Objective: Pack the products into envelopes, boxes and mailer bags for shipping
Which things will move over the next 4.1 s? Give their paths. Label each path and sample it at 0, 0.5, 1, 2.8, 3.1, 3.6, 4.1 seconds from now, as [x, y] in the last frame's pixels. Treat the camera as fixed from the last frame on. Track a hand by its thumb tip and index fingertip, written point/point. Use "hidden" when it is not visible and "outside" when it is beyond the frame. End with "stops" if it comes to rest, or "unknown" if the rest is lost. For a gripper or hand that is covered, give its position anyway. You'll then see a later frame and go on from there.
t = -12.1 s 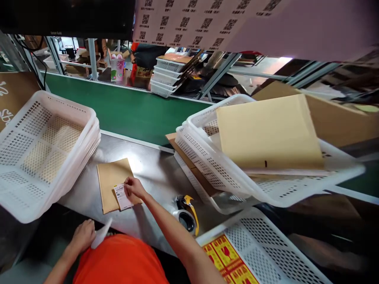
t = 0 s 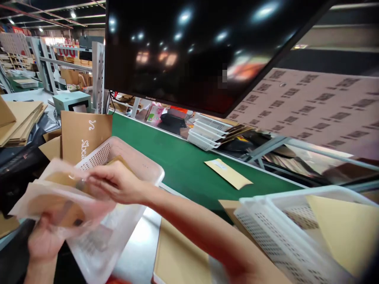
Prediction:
white sleeves with round tan pads: [62, 201] [49, 233] [36, 263] outside outside [150, 276] [157, 263]
small kraft pouch printed 'beauty': hidden [115, 179] [115, 185] [176, 274] [167, 257] [158, 234] [158, 234]
clear plastic packet: hidden hidden hidden [195, 257] [197, 258] [201, 273] [189, 271]
right hand: [93, 170]/[85, 175] [133, 185]/[129, 183] [126, 181]/[123, 182] outside [194, 268]/[195, 272] [169, 259]/[165, 256] [190, 273]/[193, 257]

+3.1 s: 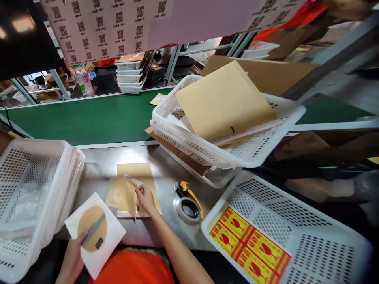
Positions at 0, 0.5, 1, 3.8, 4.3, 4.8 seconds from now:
white sleeves with round tan pads: [95, 233] [102, 219] [106, 208] [109, 208] [122, 202] [119, 206]
small kraft pouch printed 'beauty': [121, 196] [101, 190] stops
clear plastic packet: [134, 182] [132, 191] [134, 193] [110, 202] [120, 188] hidden
left hand: [91, 228]/[90, 222] [98, 215]/[97, 210] [102, 207]/[103, 199] unknown
right hand: [136, 189]/[138, 191] [110, 199]/[111, 198] [139, 193]/[138, 182] [111, 227]/[113, 205] [130, 199]/[131, 191] [128, 208]/[129, 195]

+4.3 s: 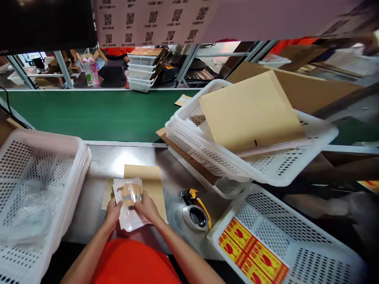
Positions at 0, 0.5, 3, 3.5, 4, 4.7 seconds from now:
white sleeves with round tan pads: [130, 207] [128, 211] [129, 212] [133, 211] [140, 214] [143, 200]
small kraft pouch printed 'beauty': [109, 193] [109, 193] [109, 193] [109, 193] [109, 193] [101, 179]
clear plastic packet: [129, 192] hidden [130, 201] [135, 203] [140, 203] [143, 193]
left hand: [124, 202]/[123, 199] [113, 193]/[120, 196] [138, 240]/[137, 219] [142, 239]/[145, 218] [132, 227]/[136, 218] [93, 189]/[94, 187]
right hand: [138, 204]/[139, 195] [136, 214]/[137, 199] unknown

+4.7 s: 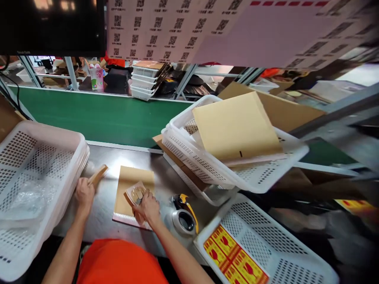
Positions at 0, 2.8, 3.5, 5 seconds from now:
white sleeves with round tan pads: [136, 200] [137, 200] [137, 199] [116, 226]
small kraft pouch printed 'beauty': [98, 175] [104, 196] stops
clear plastic packet: [136, 193] [137, 193] [137, 193] [115, 224]
left hand: [89, 185]/[90, 183] [104, 217]/[106, 219] [104, 214]/[105, 218] [104, 204]/[106, 207]
right hand: [136, 208]/[145, 190] [136, 207]/[144, 193] [135, 207]/[144, 192] [127, 243]/[117, 215]

